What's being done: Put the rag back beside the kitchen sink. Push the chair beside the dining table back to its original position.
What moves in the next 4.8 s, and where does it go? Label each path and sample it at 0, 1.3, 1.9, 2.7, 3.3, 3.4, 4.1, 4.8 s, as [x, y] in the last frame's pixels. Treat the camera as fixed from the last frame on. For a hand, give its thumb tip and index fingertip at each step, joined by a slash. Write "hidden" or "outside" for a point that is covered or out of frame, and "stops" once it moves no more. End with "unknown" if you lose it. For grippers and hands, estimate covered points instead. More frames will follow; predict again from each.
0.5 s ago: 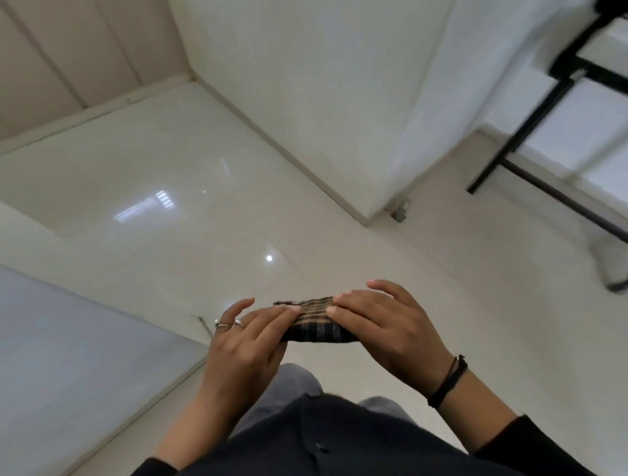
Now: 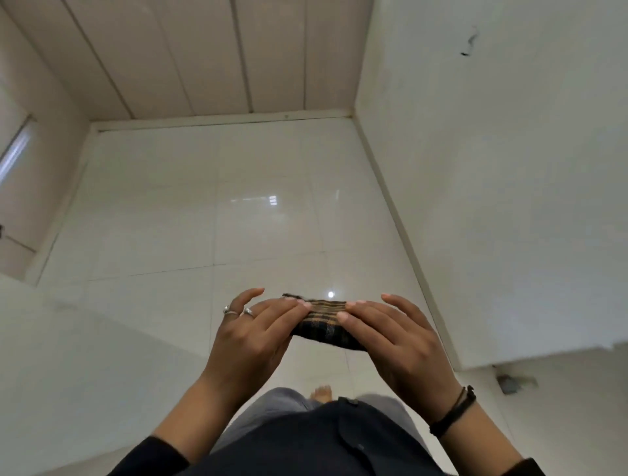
brown and black checkered rag: [325, 323] outside outside outside outside outside stops
left hand: [291, 319]/[302, 306] outside outside outside outside outside outside outside
right hand: [360, 324]/[345, 309] outside outside outside outside outside outside outside

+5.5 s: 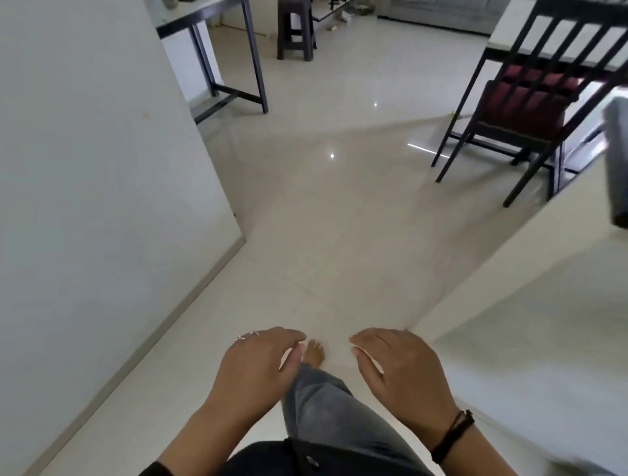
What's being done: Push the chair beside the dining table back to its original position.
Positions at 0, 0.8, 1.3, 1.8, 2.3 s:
black slatted chair with red cushion: [535, 101] [535, 101] [535, 101] [535, 101] [574, 102]
left hand: [305, 335]/[310, 328] [412, 100]/[412, 106] [479, 38]/[478, 47] [486, 6]/[490, 5] [538, 18]/outside
right hand: [357, 344]/[352, 337] [450, 110]/[450, 110] [496, 54]/[496, 55] [529, 5]/outside outside/[568, 5]

